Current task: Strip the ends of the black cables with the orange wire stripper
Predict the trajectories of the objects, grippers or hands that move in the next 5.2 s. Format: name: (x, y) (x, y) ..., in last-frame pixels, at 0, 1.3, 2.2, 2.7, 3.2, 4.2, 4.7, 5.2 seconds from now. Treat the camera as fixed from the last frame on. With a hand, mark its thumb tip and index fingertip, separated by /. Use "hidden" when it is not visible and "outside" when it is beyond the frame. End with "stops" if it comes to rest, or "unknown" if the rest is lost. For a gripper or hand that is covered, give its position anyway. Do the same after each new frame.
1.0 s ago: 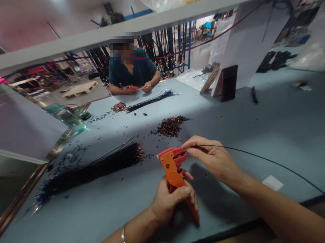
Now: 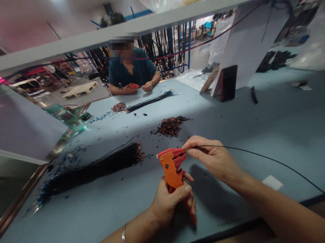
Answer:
orange wire stripper: (173, 174) (172, 172) (171, 171) (163, 168) (166, 169) stops
black cable with blue tip: (254, 153) (218, 187) (223, 184) (224, 181) (217, 182) (222, 186) (225, 188) (204, 202)
left hand: (191, 187)/(190, 180) (189, 182)/(187, 174) (187, 177)/(184, 170) (178, 171)/(177, 165) (182, 176)/(179, 166) (184, 177)/(182, 171) (185, 178)/(188, 186) (185, 178)/(187, 179)
right hand: (186, 149)/(184, 153) (188, 149)/(184, 154) (185, 148)/(183, 153) (187, 146)/(184, 150) (187, 150)/(182, 152) (180, 169)/(173, 170) (184, 159)/(180, 162) (185, 167)/(179, 173)

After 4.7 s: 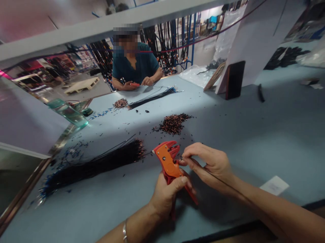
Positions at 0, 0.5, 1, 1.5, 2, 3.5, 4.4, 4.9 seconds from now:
orange wire stripper: (171, 167) (171, 168) (172, 168) (172, 168) (172, 169) (171, 171) (171, 170) (162, 164)
black cable with blue tip: (231, 188) (209, 201) (205, 198) (210, 195) (187, 199) (194, 199) (198, 199) (238, 158)
left hand: (189, 176)/(191, 184) (189, 176)/(190, 177) (187, 177)/(186, 170) (188, 178)/(186, 172) (190, 179)/(191, 180) (193, 178)/(191, 195) (190, 173)/(184, 184) (174, 167)/(176, 159)
right hand: (187, 157)/(183, 160) (189, 165)/(182, 171) (189, 161)/(182, 167) (187, 162)/(181, 166) (187, 164)/(183, 170) (184, 162)/(183, 170) (183, 163)/(182, 168) (184, 152)/(185, 156)

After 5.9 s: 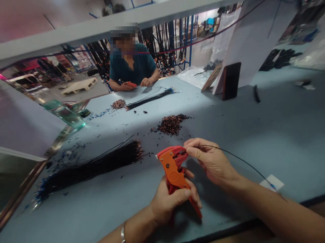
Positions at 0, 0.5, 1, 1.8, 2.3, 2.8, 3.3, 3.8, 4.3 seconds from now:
orange wire stripper: (175, 175) (173, 175) (172, 172) (171, 172) (165, 169) (162, 166) (164, 168) stops
black cable with blue tip: (233, 155) (251, 160) (249, 162) (240, 169) (240, 144) (220, 152) (214, 143) (197, 134) (198, 132)
left hand: (192, 192)/(191, 177) (190, 189)/(189, 175) (189, 188)/(187, 174) (188, 185)/(186, 172) (180, 179)/(181, 165) (178, 172)/(178, 170) (180, 173)/(181, 172) (181, 172)/(180, 171) (183, 174)/(182, 173)
right hand: (186, 148)/(189, 150) (189, 145)/(184, 150) (185, 147)/(180, 147) (186, 147)/(182, 148) (181, 151)/(181, 156) (176, 167)/(174, 172) (176, 165)/(181, 172) (181, 158)/(184, 165) (182, 160)/(183, 164)

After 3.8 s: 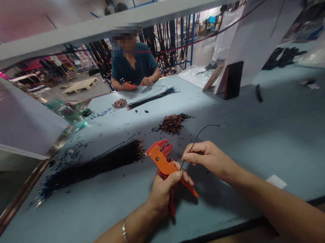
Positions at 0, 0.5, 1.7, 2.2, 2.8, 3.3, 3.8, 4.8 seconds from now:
orange wire stripper: (166, 167) (167, 169) (174, 175) (173, 175) stops
black cable with blue tip: (199, 134) (200, 132) (213, 136) (212, 136) (212, 136) (211, 136) (212, 135) (214, 135)
left hand: (182, 171)/(181, 170) (184, 173)/(184, 172) (194, 186)/(194, 183) (193, 185)/(193, 182) (192, 186)/(193, 183) (193, 186)/(194, 183) (194, 183)/(192, 187) (193, 182)/(188, 189)
right hand: (182, 157)/(186, 164) (183, 159)/(185, 163) (189, 147)/(191, 148) stops

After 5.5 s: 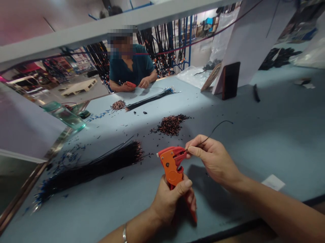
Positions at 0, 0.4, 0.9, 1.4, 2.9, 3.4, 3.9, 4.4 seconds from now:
orange wire stripper: (172, 174) (172, 175) (165, 170) (168, 170) (170, 173) stops
black cable with blue tip: (210, 135) (209, 134) (212, 131) (211, 134) (248, 188) (240, 195) stops
left hand: (192, 180)/(186, 191) (189, 181)/(185, 191) (182, 174)/(180, 183) (184, 178)/(185, 179) (191, 184)/(193, 188) (190, 181)/(194, 198) (190, 180)/(188, 197) (187, 177)/(182, 194)
right hand: (187, 147)/(190, 148) (186, 148)/(192, 150) (188, 142)/(192, 144) (185, 147)/(188, 149) (182, 166)/(180, 172) stops

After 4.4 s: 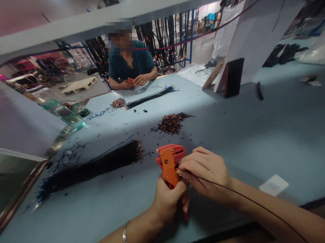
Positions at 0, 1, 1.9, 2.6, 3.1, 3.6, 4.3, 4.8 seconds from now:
black cable with blue tip: (245, 197) (218, 136) (218, 135) (222, 133) (227, 137) (230, 137) (227, 137) (233, 135)
left hand: (189, 177)/(183, 194) (192, 188)/(188, 182) (194, 193)/(189, 185) (194, 192)/(189, 184) (194, 192)/(190, 184) (195, 191)/(187, 186) (193, 188)/(185, 188) (194, 188)/(185, 190)
right hand: (182, 167)/(180, 173) (187, 146)/(190, 148) (192, 146)/(187, 151) (188, 143)/(184, 152) (187, 146)/(185, 154) (186, 148)/(186, 156) (186, 146)/(188, 157) (188, 148)/(191, 158)

